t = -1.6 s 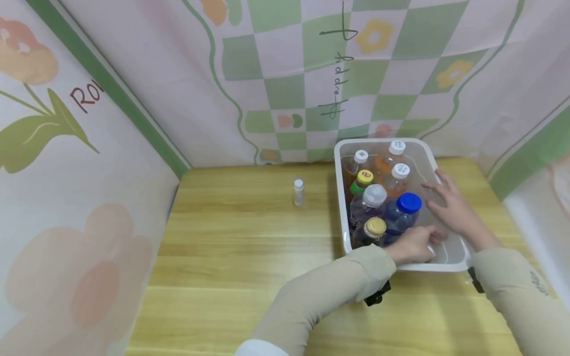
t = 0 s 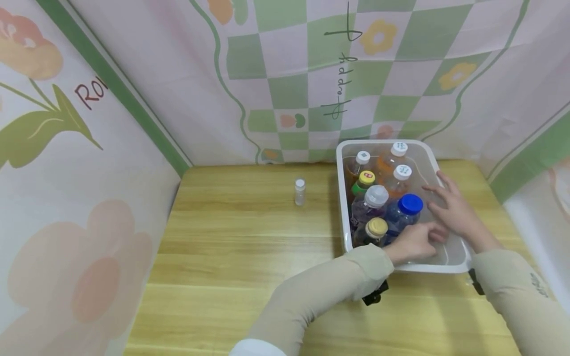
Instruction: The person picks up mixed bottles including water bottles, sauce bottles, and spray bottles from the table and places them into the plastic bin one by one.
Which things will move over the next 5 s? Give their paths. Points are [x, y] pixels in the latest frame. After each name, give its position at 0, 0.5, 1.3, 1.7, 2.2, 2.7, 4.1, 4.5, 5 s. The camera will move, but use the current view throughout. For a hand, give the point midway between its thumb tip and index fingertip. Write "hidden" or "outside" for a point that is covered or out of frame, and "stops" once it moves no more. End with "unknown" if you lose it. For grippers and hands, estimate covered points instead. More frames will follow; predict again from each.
small clear vial with white cap: [299, 193] [299, 193] [299, 193] [299, 193] [299, 193] [299, 193] [299, 193] [303, 190] [314, 170]
left hand: [451, 244] [450, 249] [444, 205] [375, 160] [328, 159] [311, 173] [313, 179] [314, 171] [324, 148]

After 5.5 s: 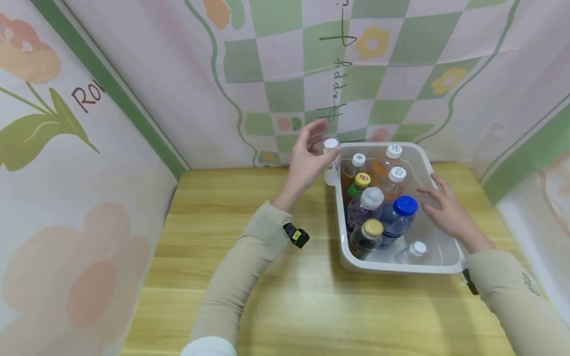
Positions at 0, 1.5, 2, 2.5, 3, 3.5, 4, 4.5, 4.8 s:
small clear vial with white cap: [331, 162] [432, 224] [423, 240] [417, 249] [412, 250] [413, 250] stops
left hand: [345, 135] [463, 216] [449, 234] [443, 245] [435, 249] [436, 248] [435, 248] [432, 249] [430, 249]

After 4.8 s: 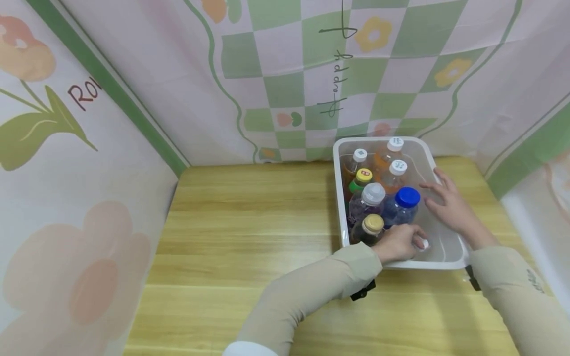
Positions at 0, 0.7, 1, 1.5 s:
left hand: [433, 246] [436, 243] [444, 241] unknown

